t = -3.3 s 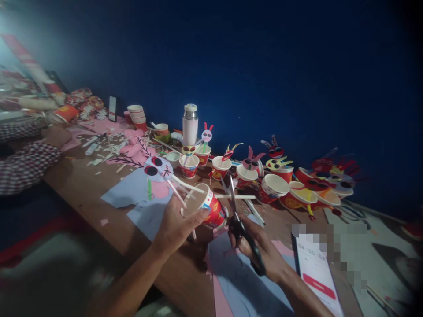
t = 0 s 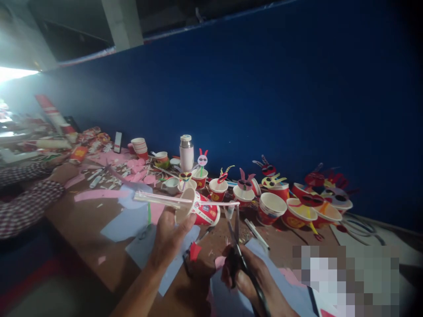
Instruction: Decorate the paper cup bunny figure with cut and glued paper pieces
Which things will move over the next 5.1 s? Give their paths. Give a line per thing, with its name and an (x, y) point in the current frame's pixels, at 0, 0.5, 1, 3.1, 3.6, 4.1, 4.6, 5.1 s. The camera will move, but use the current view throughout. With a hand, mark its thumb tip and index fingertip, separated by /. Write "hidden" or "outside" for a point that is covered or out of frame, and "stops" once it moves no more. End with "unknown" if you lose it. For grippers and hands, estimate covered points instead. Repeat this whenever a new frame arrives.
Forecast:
red paper cup bunny with straws and pale purple head: (197, 207) (212, 224) (211, 226) hidden hidden (214, 268) (211, 246) (191, 212)
black-handled scissors: (236, 250) (244, 249) (241, 250) (227, 253) (222, 252) stops
left hand: (197, 212)/(195, 198) (216, 232)/(210, 213) (216, 233)/(213, 214) unknown
right hand: (234, 271)/(227, 265) (240, 271)/(231, 267) (235, 267)/(228, 259) (246, 273)/(232, 252) (236, 289)/(221, 262) (234, 302)/(213, 251) (217, 270)/(226, 239) (230, 251)/(230, 233)

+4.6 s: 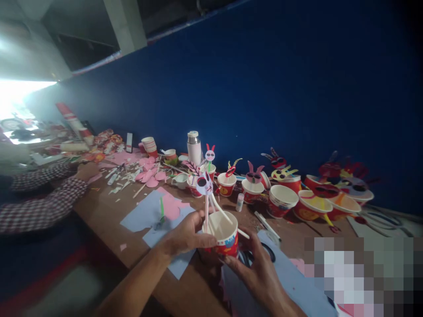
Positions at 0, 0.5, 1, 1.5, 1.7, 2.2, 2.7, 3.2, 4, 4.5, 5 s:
red paper cup bunny with straws and pale purple head: (221, 234) (201, 204) (205, 203) stops
black-handled scissors: (243, 255) (243, 255) (243, 255) (243, 255) (236, 239) (238, 242) (243, 242) (229, 256) (228, 261) (218, 258) (228, 264)
small red paper piece: hidden (208, 243) (208, 243) (208, 243) (208, 243) (208, 243) (205, 238) (183, 260) (192, 260) (200, 259) (206, 253)
left hand: (216, 244)/(221, 211) (195, 207)/(205, 190) (198, 208)/(209, 191) (185, 211)/(187, 207) (196, 229)/(197, 234) (209, 245)/(207, 239) (204, 237)/(201, 240) (183, 250)/(182, 251) (218, 256)/(217, 249) (205, 244)/(204, 249) (207, 255)/(208, 246)
right hand: (227, 256)/(235, 228) (240, 239)/(239, 222) (238, 241)/(236, 227) (239, 241)/(234, 238) (242, 241)/(237, 239) (244, 248)/(242, 241) (251, 249)/(245, 245) (236, 255)/(223, 256) (234, 273)/(220, 258) (240, 287)/(221, 256) (233, 303)/(221, 263)

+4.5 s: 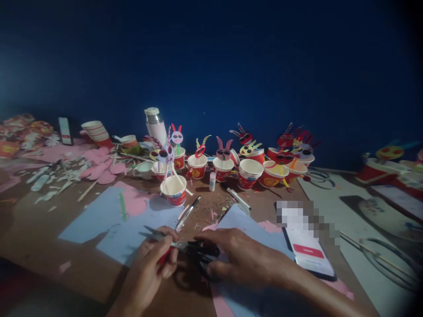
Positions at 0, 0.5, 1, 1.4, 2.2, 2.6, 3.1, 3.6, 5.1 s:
black-handled scissors: (188, 247) (197, 252) (198, 238) (195, 234) (204, 221) (209, 211) (226, 200) (225, 199) (221, 207)
small red paper piece: (164, 257) (173, 246) (190, 251) (194, 248) (203, 234) (206, 226) (213, 220) (212, 221) (206, 225)
left hand: (173, 235)/(174, 241) (177, 248)/(179, 236) (195, 257)/(200, 236) (201, 254)/(206, 250) (181, 238)/(183, 238) (184, 217)/(185, 222) (211, 218)/(209, 218) (211, 220)/(207, 221) (208, 227)/(206, 225)
right hand: (215, 270)/(193, 244) (207, 293)/(192, 253) (207, 249)/(200, 227) (209, 244)/(204, 227) (216, 232)/(214, 214) (217, 223)/(218, 205) (220, 221)/(215, 205) (219, 221)/(216, 206) (208, 228)/(214, 212)

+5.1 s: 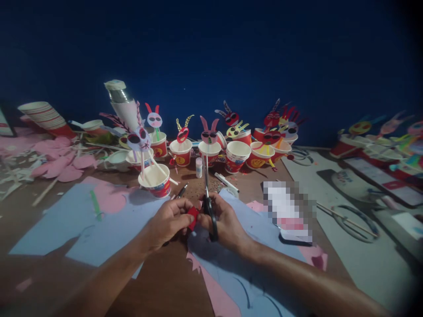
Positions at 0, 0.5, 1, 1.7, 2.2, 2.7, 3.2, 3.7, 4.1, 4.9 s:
black-handled scissors: (208, 201) (210, 201) (213, 198) (209, 197) (203, 206) (198, 220) (198, 221) (196, 222) stops
small red paper piece: (192, 217) (194, 217) (195, 216) (187, 200) (183, 196) (180, 196) (180, 197) (176, 195) (178, 196) (181, 198)
left hand: (196, 217)/(193, 216) (195, 217)/(195, 217) (196, 219)/(193, 217) (187, 202)/(182, 206) (183, 199)/(182, 199) (181, 199)/(180, 197) (181, 199)/(180, 198) (179, 198)/(176, 198) (179, 199)/(178, 197) (182, 199)/(181, 197)
right hand: (195, 220)/(201, 201) (198, 218)/(203, 203) (199, 212)/(206, 197) (201, 207)/(202, 199) (199, 217)/(197, 208) (194, 234)/(191, 221) (192, 234)/(189, 223) (193, 234)/(190, 225) (191, 235)/(188, 225) (190, 236)/(187, 225)

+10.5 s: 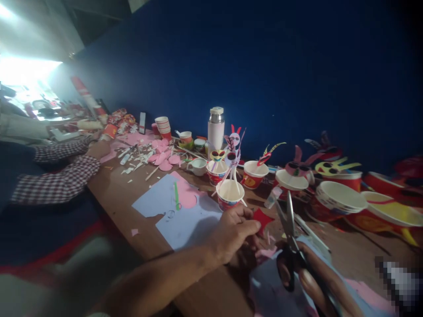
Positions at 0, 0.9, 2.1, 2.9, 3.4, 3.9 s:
black-handled scissors: hidden (282, 258) (281, 258) (282, 291) hidden hidden
small red paper piece: (262, 220) (259, 214) (263, 220) (222, 220) (209, 236) (219, 226)
left hand: (263, 223)/(257, 221) (259, 217)/(258, 217) (265, 223)/(261, 223) (227, 225)/(221, 223) (212, 239)/(208, 237) (217, 230)/(214, 232)

